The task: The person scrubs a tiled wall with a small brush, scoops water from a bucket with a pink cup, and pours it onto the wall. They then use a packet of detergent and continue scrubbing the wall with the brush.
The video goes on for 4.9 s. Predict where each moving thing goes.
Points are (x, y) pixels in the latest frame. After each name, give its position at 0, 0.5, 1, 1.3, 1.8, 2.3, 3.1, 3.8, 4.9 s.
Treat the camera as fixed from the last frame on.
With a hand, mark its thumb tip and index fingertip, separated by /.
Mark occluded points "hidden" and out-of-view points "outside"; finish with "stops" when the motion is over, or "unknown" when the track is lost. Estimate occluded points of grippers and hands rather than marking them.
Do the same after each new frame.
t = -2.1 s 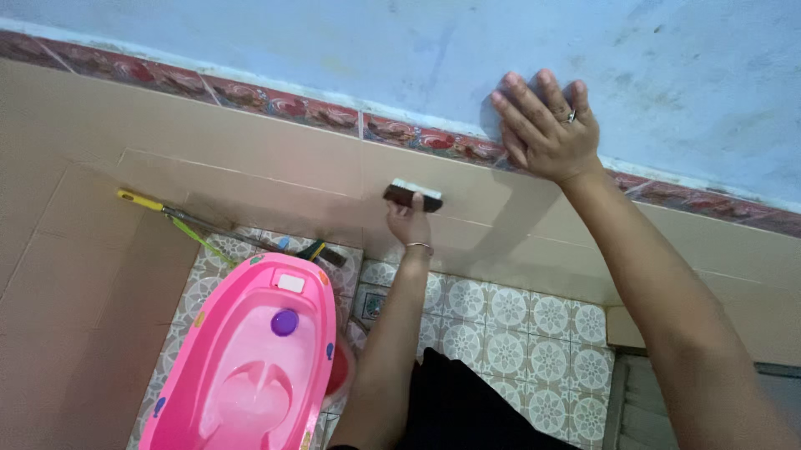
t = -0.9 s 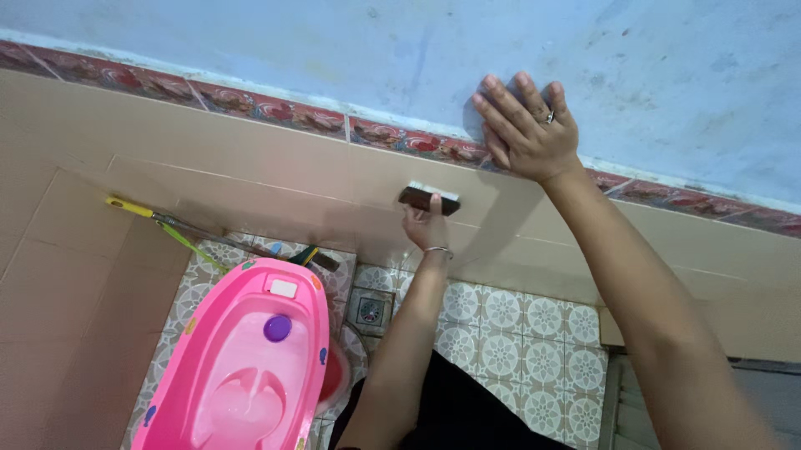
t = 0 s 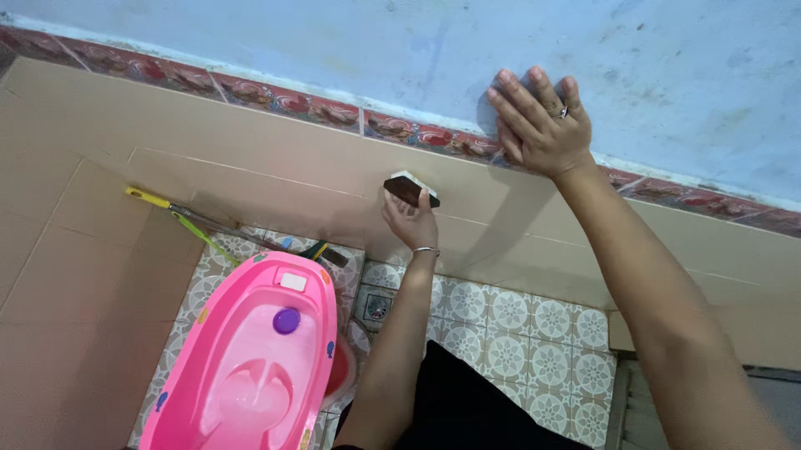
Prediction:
small dark scrub brush with white bristles: (411, 190) (382, 193) (318, 194) (262, 162) (272, 154) (272, 151) (349, 177) (382, 209) (400, 210)
left hand: (424, 193)/(387, 189) (400, 198)/(361, 186) (332, 188)/(291, 190) (280, 163)/(235, 161) (293, 159)/(248, 149) (293, 157)/(250, 145) (377, 182)/(338, 173) (389, 202)/(366, 204) (411, 204)/(379, 203)
right hand: (501, 115)/(488, 86) (505, 115)/(492, 85) (487, 116)/(471, 86) (481, 118)/(468, 90) (479, 118)/(467, 89) (478, 117)/(465, 89) (482, 116)/(472, 88) (496, 120)/(486, 90) (468, 124)/(453, 100)

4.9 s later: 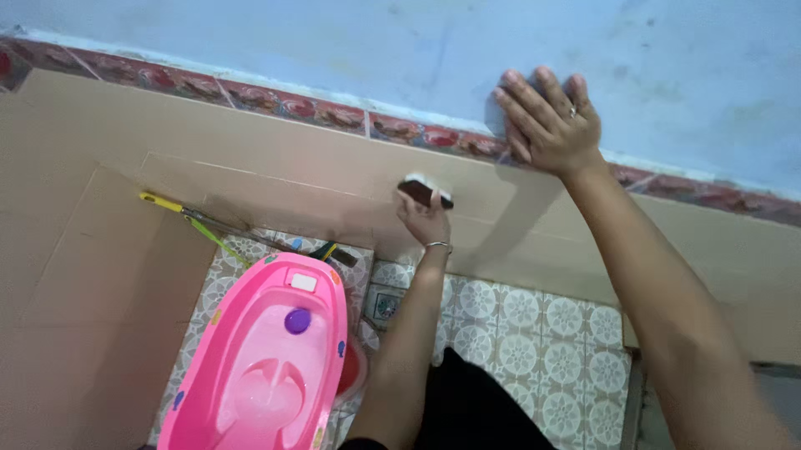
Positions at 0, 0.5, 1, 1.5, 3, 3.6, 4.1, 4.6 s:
small dark scrub brush with white bristles: (424, 193) (453, 242) (557, 229) (518, 212) (512, 215) (521, 235) (549, 256) (502, 230)
left hand: (437, 188)/(403, 184) (449, 244)/(424, 236) (494, 238)/(481, 234) (433, 251)/(422, 243) (406, 261)/(401, 251) (401, 257)/(395, 248) stops
right hand: (515, 110)/(503, 83) (489, 252)/(479, 244) (570, 233)/(578, 228) (503, 208)/(531, 207) (508, 213)/(534, 219) (521, 223)/(537, 231) (566, 244)/(569, 252) (517, 225)/(526, 233)

